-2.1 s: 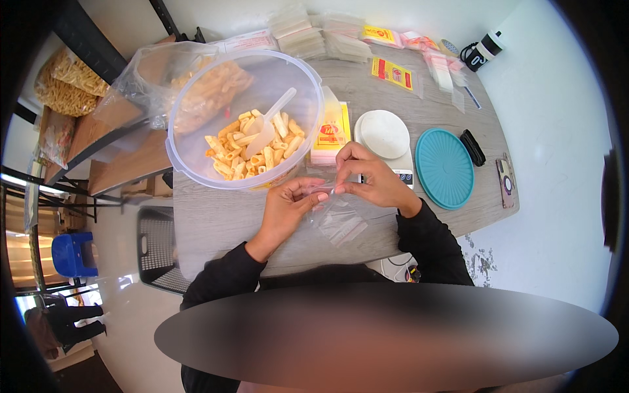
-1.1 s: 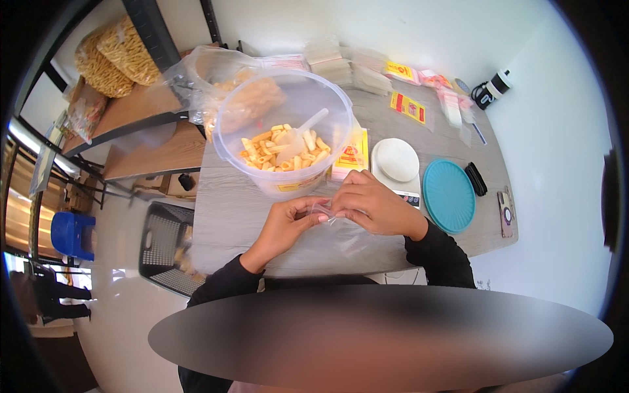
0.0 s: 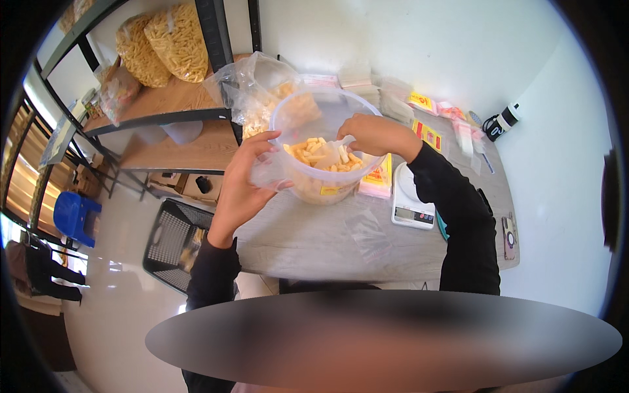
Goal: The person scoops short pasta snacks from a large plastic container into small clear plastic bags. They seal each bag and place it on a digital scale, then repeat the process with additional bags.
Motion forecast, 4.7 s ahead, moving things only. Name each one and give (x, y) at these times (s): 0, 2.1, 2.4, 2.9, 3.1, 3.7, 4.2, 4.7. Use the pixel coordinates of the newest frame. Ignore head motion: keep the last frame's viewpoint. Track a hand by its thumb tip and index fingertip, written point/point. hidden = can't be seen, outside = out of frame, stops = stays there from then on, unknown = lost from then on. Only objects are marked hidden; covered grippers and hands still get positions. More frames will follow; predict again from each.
small clear zip bag: (268, 171) (296, 209) (288, 187) (278, 180) (264, 167) (277, 99) (282, 102) (296, 108)
long pale snack stick: hidden hidden hidden hidden hidden hidden (339, 71) (296, 105)
left hand: (290, 183)/(276, 150) (285, 202)/(298, 185) (291, 186)/(291, 166) (296, 190)/(288, 154) (292, 188)/(276, 140) (305, 128)/(279, 74) (300, 122)/(276, 77) (302, 101)/(294, 86)
right hand: (348, 146)/(341, 137) (319, 183)/(320, 172) (311, 173)/(312, 167) (314, 169)/(302, 167) (317, 168)/(307, 167) (316, 165)/(306, 163) (355, 68)/(358, 52) (309, 99)/(311, 89)

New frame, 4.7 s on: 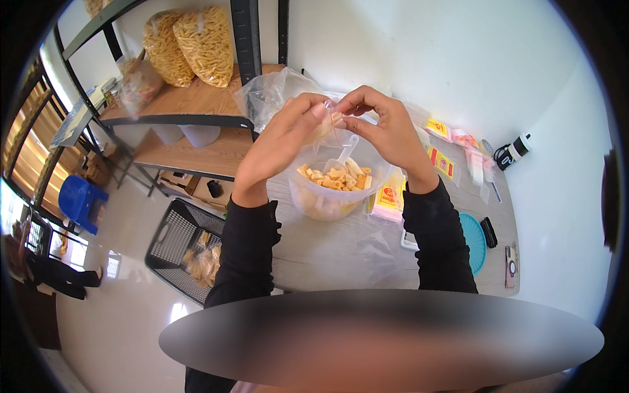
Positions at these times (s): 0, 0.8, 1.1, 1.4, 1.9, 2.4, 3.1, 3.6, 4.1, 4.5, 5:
small clear zip bag: (325, 130) (299, 128) (297, 128) (297, 133) (305, 135) (314, 142) (287, 126) (297, 127) (297, 126) (313, 134) (323, 140)
long pale snack stick: (325, 127) (284, 143) (290, 146) (296, 150) (296, 152) (306, 158) (281, 148) (286, 149) (291, 150) (310, 152) (317, 160)
long pale snack stick: hidden hidden hidden (352, 153) (367, 121) (333, 134) (283, 137) (293, 138) (293, 137) (313, 141) (319, 148)
long pale snack stick: hidden hidden hidden hidden hidden hidden hidden hidden (365, 92) (372, 106) (324, 135)
left hand: (332, 124)/(324, 107) (288, 112)/(285, 109) (292, 114)/(292, 110) (300, 114)/(301, 111) (304, 118)/(302, 114) (315, 121)/(314, 115) (288, 104)/(287, 101) (296, 110)/(295, 104) (297, 103)/(296, 96) (317, 109)/(317, 102) (326, 109)/(327, 105)
right hand: (339, 122)/(341, 112) (365, 162)/(364, 157) (364, 166)/(362, 162) (367, 148)/(361, 142) (401, 124)/(397, 120) (361, 129)/(359, 124) (327, 147)/(325, 145) (311, 165)/(312, 159) (383, 89)/(382, 79) (393, 103)/(392, 93) (353, 121)/(344, 119)

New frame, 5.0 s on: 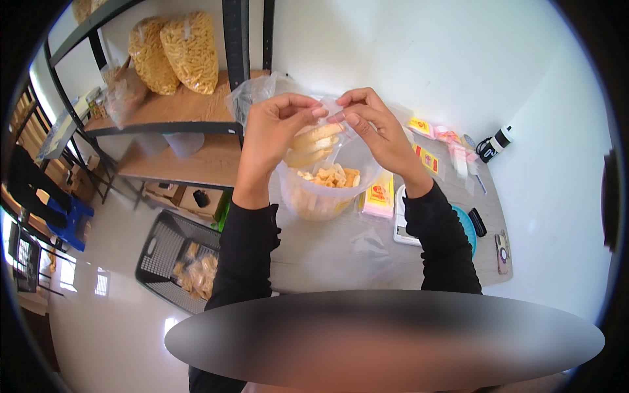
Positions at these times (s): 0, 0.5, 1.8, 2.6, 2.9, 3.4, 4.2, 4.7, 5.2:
small clear zip bag: (316, 140) (290, 122) (304, 125) (318, 135) (324, 136) (302, 126) (304, 129) (306, 128) (309, 130)
long pale snack stick: (317, 135) (293, 120) hidden hidden hidden hidden hidden hidden hidden
long pale snack stick: hidden hidden hidden (360, 107) (329, 117) (290, 121) hidden hidden hidden
long pale snack stick: hidden hidden hidden hidden hidden hidden hidden (357, 125) (344, 104)
left hand: (318, 109)/(319, 106) (289, 98)/(288, 94) (296, 107)/(295, 101) (319, 115)/(315, 109) (324, 116)/(323, 112) (295, 101)/(295, 97) (298, 97)/(301, 97) (306, 105)/(300, 101) (311, 107)/(306, 103)
right hand: (346, 120)/(336, 118) (336, 159)/(332, 155) (351, 160)/(351, 157) (386, 112)/(383, 102) (353, 115)/(355, 107) (347, 123)/(342, 121) (355, 173)/(347, 175) (356, 126)/(355, 121) (364, 105)/(352, 99)

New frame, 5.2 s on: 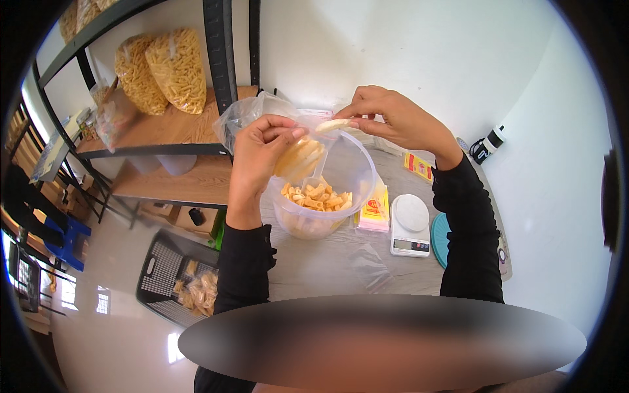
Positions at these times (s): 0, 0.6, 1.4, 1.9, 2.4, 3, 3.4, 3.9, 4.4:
small clear zip bag: (300, 153) (306, 159) (306, 161) (304, 157) (285, 144) (279, 143) (278, 147) (277, 149) (283, 144)
long pale snack stick: (333, 125) (318, 137) (305, 149) (299, 146) (276, 139) (267, 138) (266, 142) (266, 141) hidden
left hand: (300, 129)/(295, 125) (303, 129)/(303, 127) (303, 132)/(304, 130) (295, 127)/(296, 127) (266, 116)/(267, 113) (256, 116)/(259, 113) (255, 116)/(257, 115) (253, 127)/(249, 114) (265, 127)/(265, 112)
right hand: (354, 125)/(342, 119) (338, 128)/(340, 123) (324, 135)/(321, 134) (324, 148)/(319, 139) (326, 173)/(322, 170) (324, 197)/(320, 197) (310, 212)/(306, 211) (318, 210)/(320, 208) (322, 185)/(317, 181)

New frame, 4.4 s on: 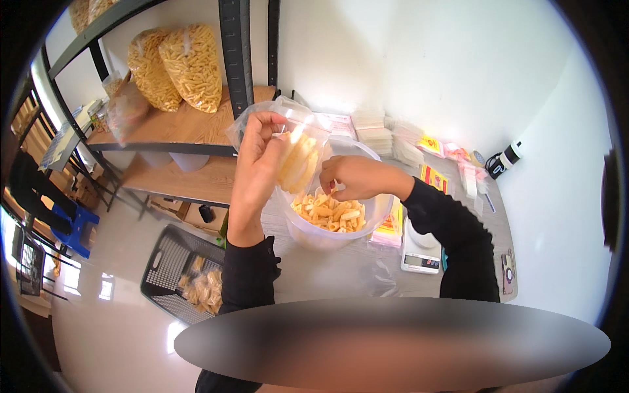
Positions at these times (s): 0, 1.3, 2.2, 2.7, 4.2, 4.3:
small clear zip bag: (300, 155) (296, 151) (336, 168) (336, 164) stops
large clear plastic container: (334, 193) (336, 191) (352, 196) stops
left hand: (282, 136)/(282, 120) (305, 151)/(299, 136) (346, 168)/(334, 149) (344, 164)/(328, 155) (343, 167)/(328, 162) (343, 167)/(327, 163)
right hand: (337, 197)/(332, 192) (382, 165)/(375, 139) (366, 193)/(368, 193) (370, 196)/(373, 196) (385, 119)/(381, 112) (384, 122)/(380, 115)

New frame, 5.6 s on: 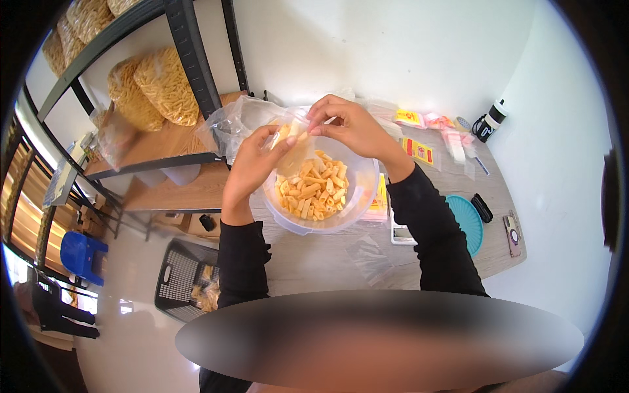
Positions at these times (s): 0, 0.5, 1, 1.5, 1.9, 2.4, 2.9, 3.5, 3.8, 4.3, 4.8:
small clear zip bag: (294, 145) (310, 151) (311, 154) (313, 160) (397, 150) (412, 200) (411, 200) (423, 268) (415, 274) stops
left hand: (291, 139)/(285, 134) (280, 139)/(271, 139) (325, 156)/(315, 142) (317, 161)/(312, 147) (289, 139)/(285, 117) (262, 135)/(262, 119) (247, 126)/(249, 115) (249, 126)/(247, 115) (257, 127)/(255, 115) (252, 132)/(249, 118) (250, 132)/(246, 118)
right hand: (313, 132)/(311, 129) (336, 137)/(336, 134) (334, 145)/(332, 140) (331, 147)/(326, 141) (417, 142)/(414, 137) (438, 180)/(439, 171) (431, 188)/(430, 183) (431, 243)/(422, 231) (427, 252)/(420, 235) stops

